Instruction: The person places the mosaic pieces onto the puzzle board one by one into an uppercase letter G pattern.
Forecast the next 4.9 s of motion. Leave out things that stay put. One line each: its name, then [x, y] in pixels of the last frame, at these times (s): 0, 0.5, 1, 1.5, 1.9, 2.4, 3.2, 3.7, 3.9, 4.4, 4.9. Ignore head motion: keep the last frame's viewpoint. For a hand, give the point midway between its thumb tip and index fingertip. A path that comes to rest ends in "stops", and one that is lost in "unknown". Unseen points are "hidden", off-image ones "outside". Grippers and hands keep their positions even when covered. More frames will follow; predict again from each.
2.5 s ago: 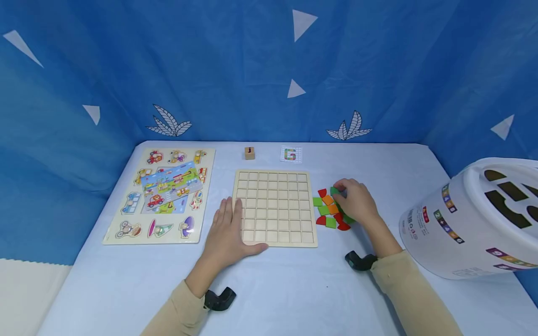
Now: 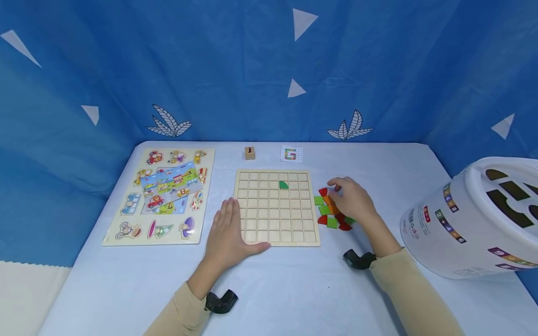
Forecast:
orange square tile: hidden [350, 201] [351, 201] [350, 196] [334, 187] [294, 186] [274, 185] stops
right hand: [329, 191] [350, 201] [353, 205] [353, 196] [335, 186] [294, 184] [272, 183] [270, 186] [272, 187] [304, 189] [337, 197]

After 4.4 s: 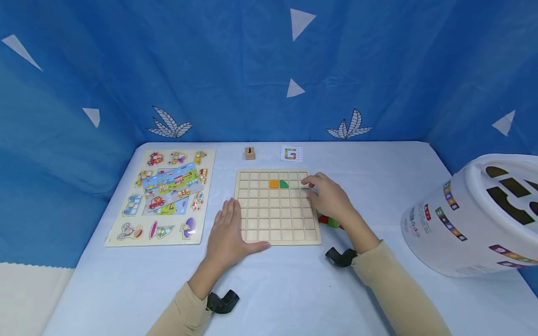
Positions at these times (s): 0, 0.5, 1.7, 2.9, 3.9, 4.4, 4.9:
light green square tile: [339, 198] [339, 198] [299, 181] [263, 183] stops
right hand: [304, 189] [338, 197] [298, 180] [261, 183] [331, 204] [342, 211] [340, 206]

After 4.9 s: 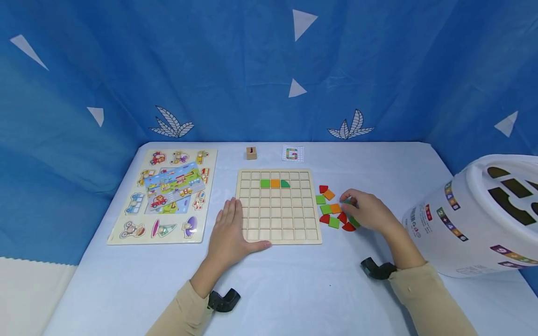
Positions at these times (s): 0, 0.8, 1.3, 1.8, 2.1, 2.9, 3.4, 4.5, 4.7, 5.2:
dark green quarter-circle tile: [351, 202] [306, 185] [276, 179] [260, 181] [255, 183] stops
light green square tile: [320, 200] [320, 200] [320, 200] [320, 200] [320, 200] [320, 200] hidden [323, 197] [318, 190] [284, 186]
right hand: [341, 206] [305, 184] [274, 181] [257, 181] [253, 184] [260, 182] [297, 186] [323, 200] [318, 192] [283, 187]

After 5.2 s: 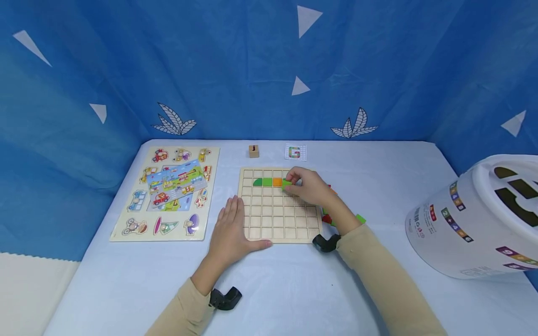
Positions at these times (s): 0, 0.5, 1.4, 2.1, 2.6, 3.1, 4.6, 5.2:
light green square tile: [287, 185] [263, 186] [257, 191] stops
orange square tile: [331, 194] [331, 194] [331, 194] [332, 193] [333, 193] [317, 187] [256, 200] [256, 200]
right hand: [285, 185] [261, 188] [263, 193] [323, 192] [333, 197] [317, 188] [255, 205] [308, 200]

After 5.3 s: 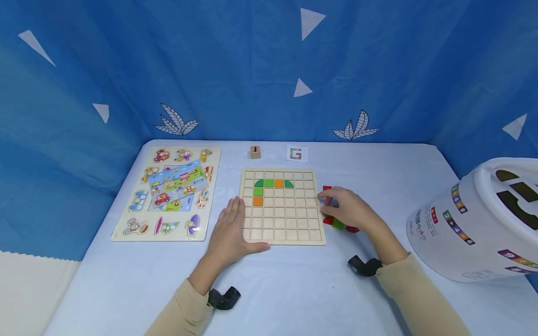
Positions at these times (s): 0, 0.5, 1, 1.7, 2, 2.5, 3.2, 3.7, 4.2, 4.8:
light green square tile: [329, 210] [330, 210] [318, 201] [266, 205] [257, 208] stops
right hand: [319, 206] [329, 214] [318, 203] [264, 208] [255, 210] [256, 216] [314, 190] [326, 191] [328, 195] [327, 197]

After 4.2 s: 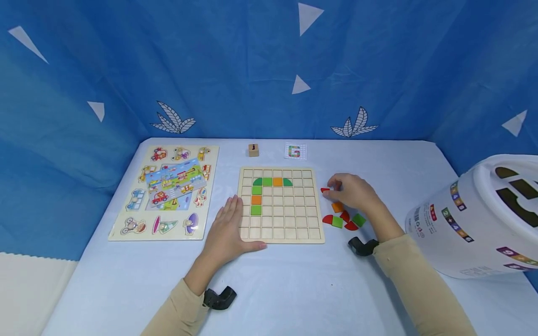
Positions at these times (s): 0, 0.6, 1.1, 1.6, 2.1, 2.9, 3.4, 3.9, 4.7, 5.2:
red quarter-circle tile: [325, 189] [327, 190] [329, 191] [311, 191] [271, 208] [256, 219] stops
right hand: [327, 193] [326, 195] [325, 193] [311, 192] [269, 209] [252, 221] [251, 224] [270, 220] [337, 227] [333, 219]

